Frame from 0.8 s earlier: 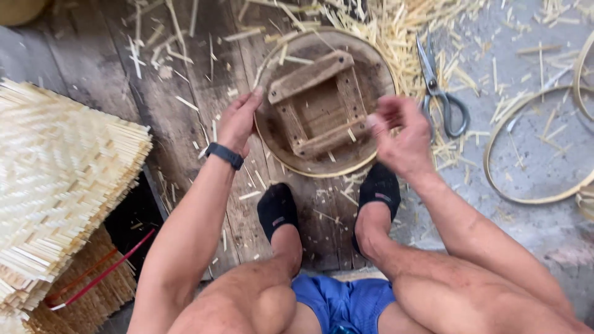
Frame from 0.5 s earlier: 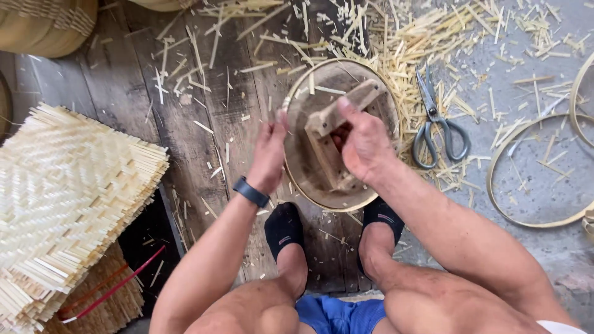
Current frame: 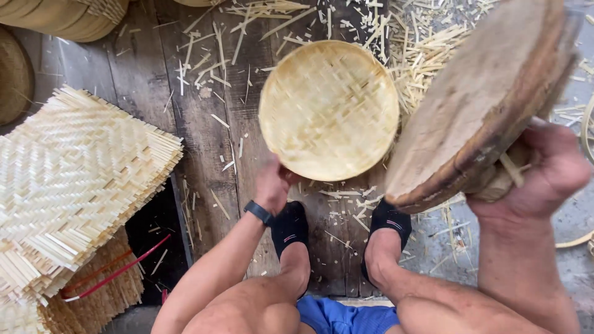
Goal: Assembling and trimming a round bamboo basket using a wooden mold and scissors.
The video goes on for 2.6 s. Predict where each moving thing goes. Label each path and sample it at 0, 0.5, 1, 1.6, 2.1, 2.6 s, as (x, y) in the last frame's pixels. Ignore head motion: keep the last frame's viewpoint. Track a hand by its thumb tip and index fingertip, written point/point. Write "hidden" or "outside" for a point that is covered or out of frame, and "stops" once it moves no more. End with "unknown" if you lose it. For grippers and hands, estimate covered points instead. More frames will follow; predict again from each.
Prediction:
round wooden mold with handle: (483, 107) (485, 132) (343, 138) (332, 130) (333, 123) (318, 105)
left hand: (272, 155)/(287, 151) (279, 168)/(300, 154) outside outside (112, 105)/(48, 54) (121, 206)/(122, 207)
right hand: (534, 129)/(488, 115) (567, 146)/(529, 105) (414, 132)/(384, 112) (405, 136)/(383, 131) (388, 146)/(374, 163) (364, 172)/(356, 181)

